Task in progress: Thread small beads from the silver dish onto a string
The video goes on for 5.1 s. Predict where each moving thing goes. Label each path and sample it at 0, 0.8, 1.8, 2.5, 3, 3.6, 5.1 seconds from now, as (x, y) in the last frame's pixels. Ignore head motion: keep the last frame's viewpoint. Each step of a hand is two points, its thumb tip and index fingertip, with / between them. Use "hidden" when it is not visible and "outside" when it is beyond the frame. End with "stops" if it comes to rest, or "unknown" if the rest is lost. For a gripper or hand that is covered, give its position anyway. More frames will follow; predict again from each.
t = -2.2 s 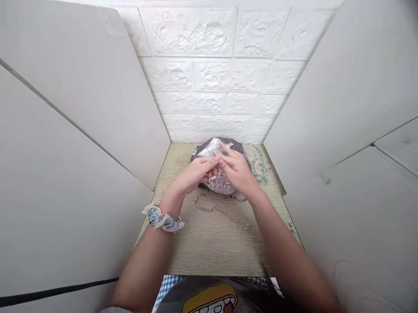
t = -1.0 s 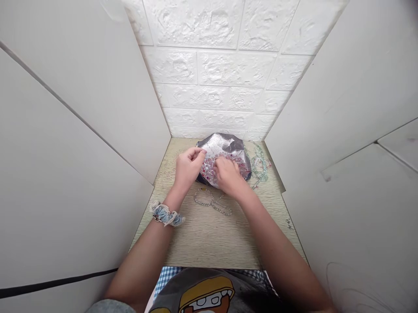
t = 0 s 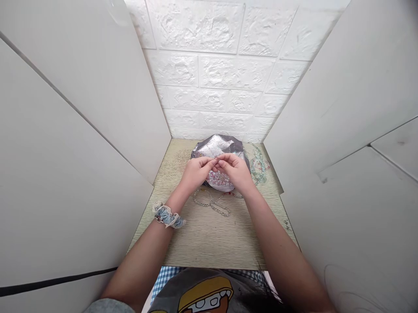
left hand: (217, 161)/(219, 168) (218, 161)/(219, 170) (217, 163)/(218, 171) (206, 154)/(208, 159) (208, 157)/(210, 162) (212, 159)/(214, 167) (216, 160)/(213, 172)
right hand: (219, 162)/(219, 160) (219, 164)/(214, 164) (225, 160)/(221, 164) (213, 178)/(213, 181) (212, 179)/(212, 184) (220, 161)/(216, 164) (217, 160)/(214, 161)

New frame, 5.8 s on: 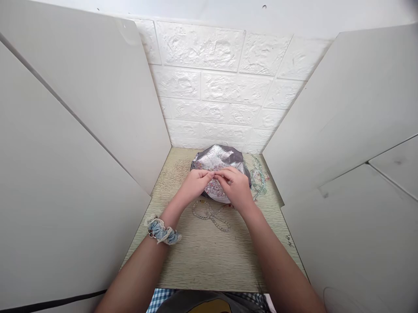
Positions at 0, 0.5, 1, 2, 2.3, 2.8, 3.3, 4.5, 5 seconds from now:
clear beaded string: (210, 216) (210, 215) (212, 215) (214, 210) (212, 209) (204, 207) stops
left hand: (217, 173)/(210, 185) (217, 172)/(209, 185) (220, 177)/(218, 187) (205, 169)/(208, 179) (202, 162)/(208, 179) (210, 165)/(214, 159) (219, 173)/(218, 181) (219, 173)/(217, 181) (209, 166)/(209, 172)
right hand: (218, 175)/(212, 176) (219, 176)/(215, 180) (242, 161)/(242, 164) (249, 159)/(248, 163) (241, 162)/(237, 165) (214, 181)/(207, 182) (228, 171)/(225, 174) (226, 171)/(222, 174) (217, 183)/(224, 173)

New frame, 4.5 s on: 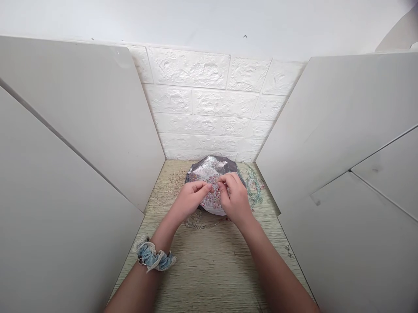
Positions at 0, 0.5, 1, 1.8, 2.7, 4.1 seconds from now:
left hand: (213, 186)/(212, 194) (203, 180)/(204, 185) (201, 183)/(198, 188) (208, 185)/(206, 191) stops
right hand: (221, 184)/(217, 187) (213, 195)/(220, 185) unknown

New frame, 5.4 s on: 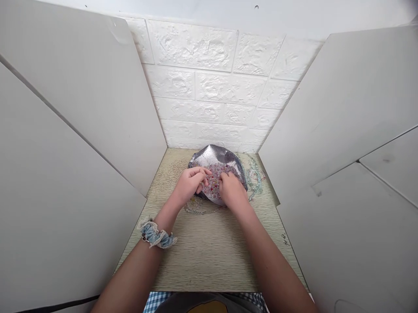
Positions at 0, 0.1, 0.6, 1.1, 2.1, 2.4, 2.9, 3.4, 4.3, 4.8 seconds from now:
left hand: (204, 177)/(205, 183) (205, 177)/(204, 181) (211, 171)/(212, 176) (211, 170)/(212, 178) (210, 170)/(205, 192) (207, 168)/(205, 191) (204, 165)/(213, 177) (204, 165)/(209, 162) (202, 163)/(211, 164) (199, 161)/(211, 159)
right hand: (222, 181)/(220, 183) (221, 178)/(218, 181) (217, 169)/(215, 170) (218, 169)/(215, 170) (218, 171)/(218, 172) (218, 171)/(219, 172) (217, 172)/(217, 173) (214, 177)/(216, 179) (227, 166)/(227, 174) (207, 180)/(203, 180)

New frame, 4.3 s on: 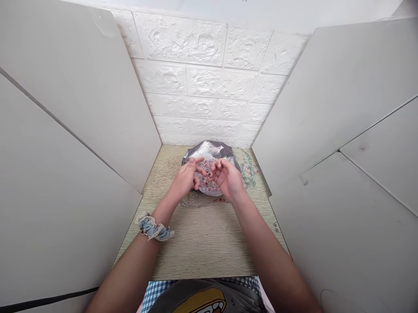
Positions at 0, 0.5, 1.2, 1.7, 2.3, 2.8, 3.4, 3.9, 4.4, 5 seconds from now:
left hand: (195, 158)/(205, 159) (192, 156)/(204, 154) (202, 160)/(211, 165) (206, 167)/(205, 175) (205, 169)/(205, 176) (205, 170)/(207, 174) (205, 171)/(207, 175) (205, 171)/(207, 175) (206, 170)/(206, 177) (202, 175)/(201, 178)
right hand: (219, 160)/(220, 168) (200, 175)/(196, 175) (199, 180)/(196, 184) (207, 172)/(201, 173) (208, 169)/(205, 167) (206, 173)/(205, 166) (207, 174)/(205, 167) (206, 175)/(204, 168) (205, 174)/(201, 168) (216, 163)/(212, 164)

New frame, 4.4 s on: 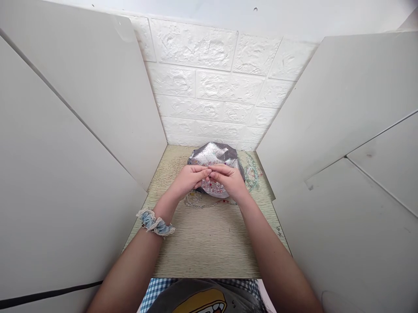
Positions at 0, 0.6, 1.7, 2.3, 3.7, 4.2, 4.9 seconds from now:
left hand: (212, 171)/(212, 178) (208, 176)/(208, 179) (194, 184)/(201, 190) (198, 159)/(205, 161) (202, 162)/(210, 163) (201, 160)/(207, 160) (205, 170)/(207, 177)
right hand: (211, 175)/(207, 169) (222, 164)/(218, 166) (259, 156)/(255, 158) (214, 170)/(207, 170) unknown

